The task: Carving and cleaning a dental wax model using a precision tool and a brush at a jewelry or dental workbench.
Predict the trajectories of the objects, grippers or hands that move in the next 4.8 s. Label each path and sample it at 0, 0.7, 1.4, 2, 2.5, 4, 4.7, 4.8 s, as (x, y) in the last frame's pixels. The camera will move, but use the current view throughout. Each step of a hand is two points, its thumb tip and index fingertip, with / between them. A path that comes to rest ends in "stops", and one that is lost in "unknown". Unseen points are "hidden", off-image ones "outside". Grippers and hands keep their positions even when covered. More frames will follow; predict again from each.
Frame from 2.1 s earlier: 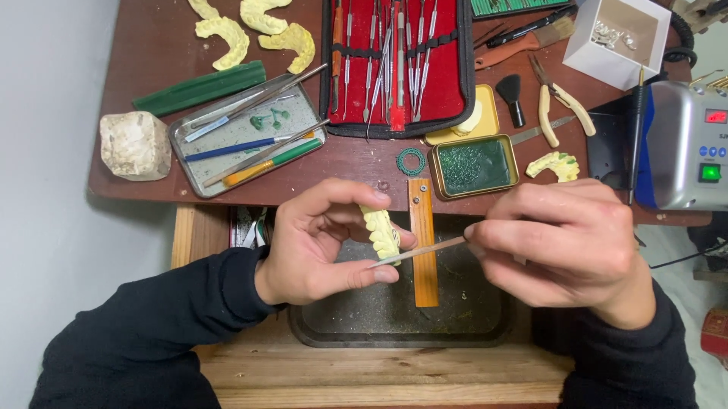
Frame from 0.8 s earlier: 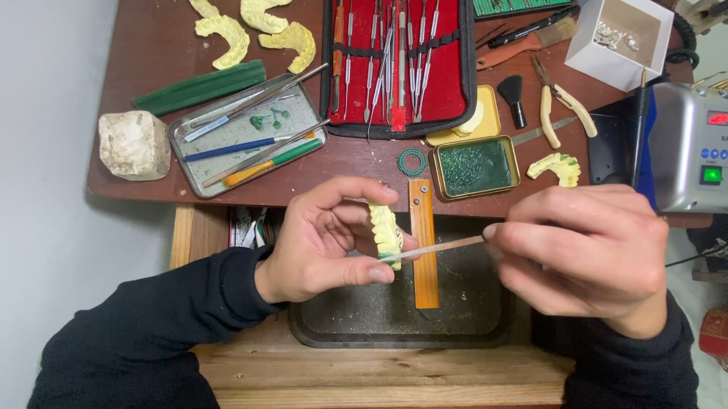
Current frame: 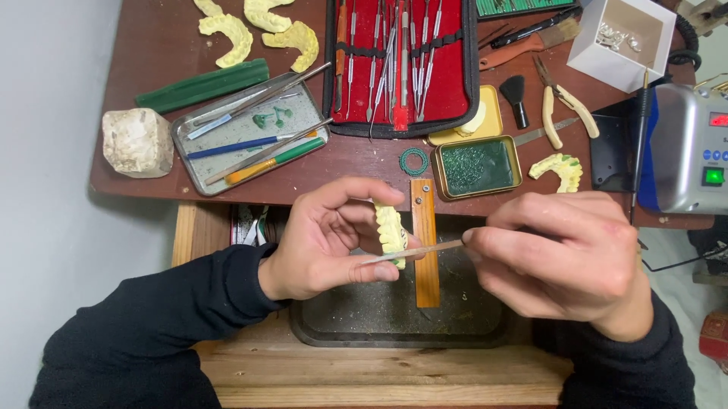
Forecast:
thin metal needle file: (432, 249) (454, 248) (429, 249) (429, 244) (463, 239) (431, 267) (445, 254) (430, 258)
left hand: (393, 282)/(398, 202) (392, 285)/(400, 203) (397, 284)/(391, 205) (395, 276)/(384, 199) (395, 281)/(384, 193) (400, 286)/(384, 208) (401, 293)/(383, 217) (401, 290)/(383, 215)
right hand: (470, 244)/(476, 238) (492, 242)/(498, 240) (475, 246)/(475, 240) (473, 244)/(473, 237) (502, 224)/(509, 230) (474, 259)/(472, 253) (484, 245)/(483, 243) (476, 253)/(475, 246)

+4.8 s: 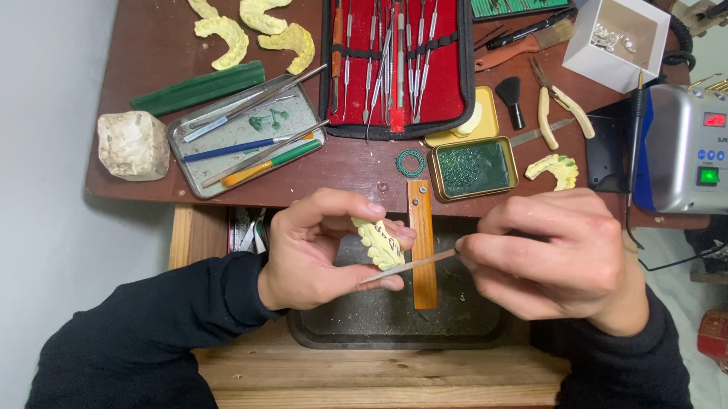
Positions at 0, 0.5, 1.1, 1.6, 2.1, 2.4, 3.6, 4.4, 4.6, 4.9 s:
yellow dental cast with green wax teeth: (380, 244) (378, 240) (384, 241) (383, 240) (391, 242) (398, 237) (400, 261) stops
thin metal needle file: (427, 260) (427, 257) (444, 259) (470, 238) (428, 257) (427, 258) (441, 249) (438, 254) (427, 252) (465, 244)
left hand: (398, 292)/(379, 217) (397, 289)/(378, 214) (398, 286)/(382, 213) (389, 294)/(383, 209) (398, 293)/(398, 212) (399, 286)/(391, 206) (401, 277)/(405, 249) (403, 280)/(408, 253) stops
right hand: (472, 255)/(471, 247) (472, 254)/(471, 244) (483, 250)/(483, 246) (515, 219)/(516, 225) (472, 254)/(471, 246) (469, 253)/(466, 244) (484, 244)/(484, 237) (479, 249)/(481, 242) (471, 247)/(474, 240) (505, 228)/(512, 236)

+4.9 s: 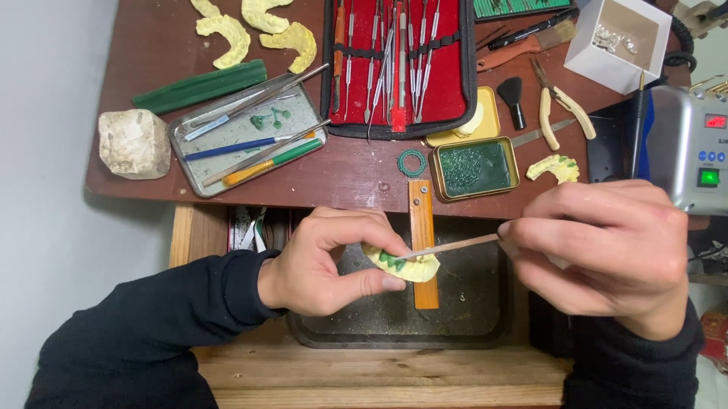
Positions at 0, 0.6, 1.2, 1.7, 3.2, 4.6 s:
yellow dental cast with green wax teeth: (403, 265) (403, 269) (405, 271) (409, 278) (410, 300) (409, 295)
thin metal needle file: (466, 243) (437, 256) (443, 260) (453, 249) (449, 267) (434, 279)
left hand: (404, 282)/(406, 255) (407, 284)/(410, 258) (409, 283)/(410, 260) (403, 295)/(407, 263) (400, 314)/(412, 286) (405, 313)/(413, 287)
right hand: (507, 227)/(514, 235) (482, 252)/(486, 242) (484, 256)/(486, 244) (489, 239)/(494, 238) (485, 253)/(488, 254) (481, 266)/(479, 263)

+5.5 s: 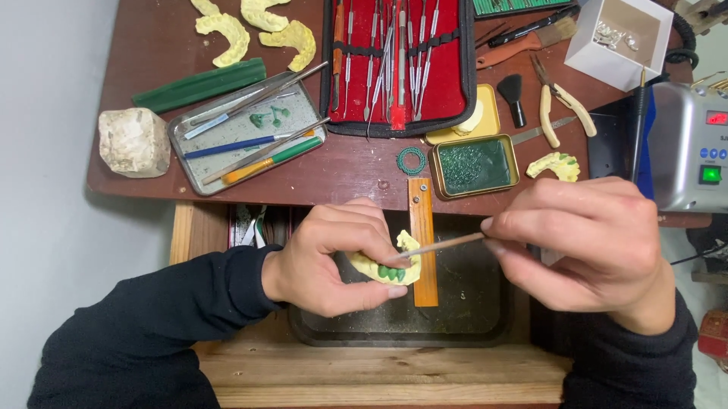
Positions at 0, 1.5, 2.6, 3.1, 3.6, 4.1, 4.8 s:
yellow dental cast with green wax teeth: (390, 270) (411, 290) (410, 293) (410, 294) (410, 295) (400, 293) (375, 269)
thin metal needle file: (453, 242) (438, 279) (439, 277) (429, 281) (431, 281) (452, 265) (467, 250)
left hand: (407, 291)/(402, 266) (404, 293)/(408, 289) (406, 302)/(409, 292) (404, 299)/(408, 294) (405, 303)/(409, 296) (408, 315)/(402, 292) (402, 308)/(402, 274)
right hand: (488, 230)/(493, 226) (475, 253)/(470, 256) (477, 253)/(474, 255) (471, 259)/(464, 259) (473, 259)/(465, 259) (487, 242)/(483, 243) (506, 225)/(506, 227)

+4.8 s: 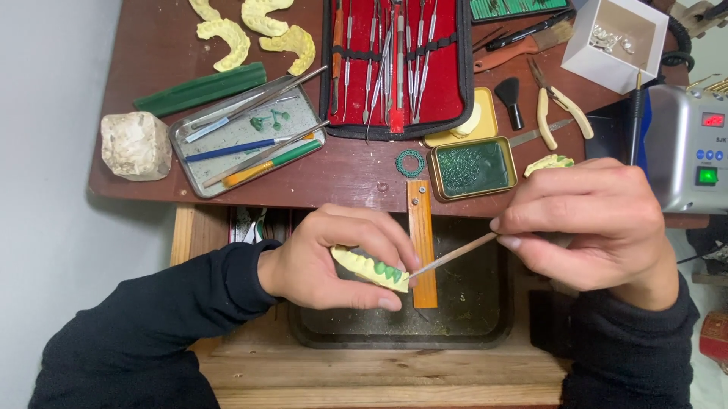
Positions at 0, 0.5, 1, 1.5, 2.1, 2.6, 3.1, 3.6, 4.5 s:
yellow dental cast with green wax teeth: (373, 269) (385, 244) stops
thin metal needle file: (464, 250) (466, 247) (464, 243) (450, 250) (473, 243) (460, 246) (447, 255) (445, 253) (461, 243)
left hand: (400, 307)/(400, 274) (389, 287)/(399, 210) (389, 288)/(399, 214) (390, 286)/(404, 208) (388, 287)/(394, 217) (389, 282)/(389, 220) (387, 278)/(385, 224) stops
right hand: (502, 225)/(502, 227) (504, 223)/(505, 225) (502, 219)/(504, 221) (489, 231)/(485, 230) (509, 224)/(512, 229) (496, 228)/(496, 229) (481, 245)/(486, 239) (484, 243)/(486, 238) (496, 222)/(499, 225)

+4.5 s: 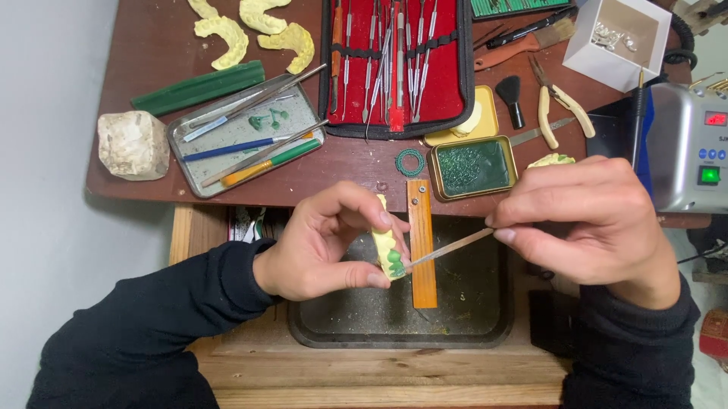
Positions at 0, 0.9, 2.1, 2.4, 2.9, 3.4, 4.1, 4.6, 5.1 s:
thin metal needle file: (461, 244) (474, 247) (460, 248) (473, 242) (463, 246) (435, 260) (445, 254) (441, 256) (442, 250)
left hand: (387, 285)/(382, 228) (387, 283)/(385, 222) (388, 282)/(392, 218) (386, 283)/(390, 219) (387, 285)/(398, 220) (385, 279)/(400, 219) (378, 274)/(399, 220) (378, 274)/(397, 216) (376, 271)/(391, 216)
right hand: (496, 223)/(500, 226) (505, 230)/(512, 234) (491, 234)/(493, 236) (504, 227)/(510, 231) (494, 231)/(495, 231) (471, 243)/(471, 243) (472, 237)/(482, 237) (473, 241)/(477, 238) (479, 234)/(479, 234)

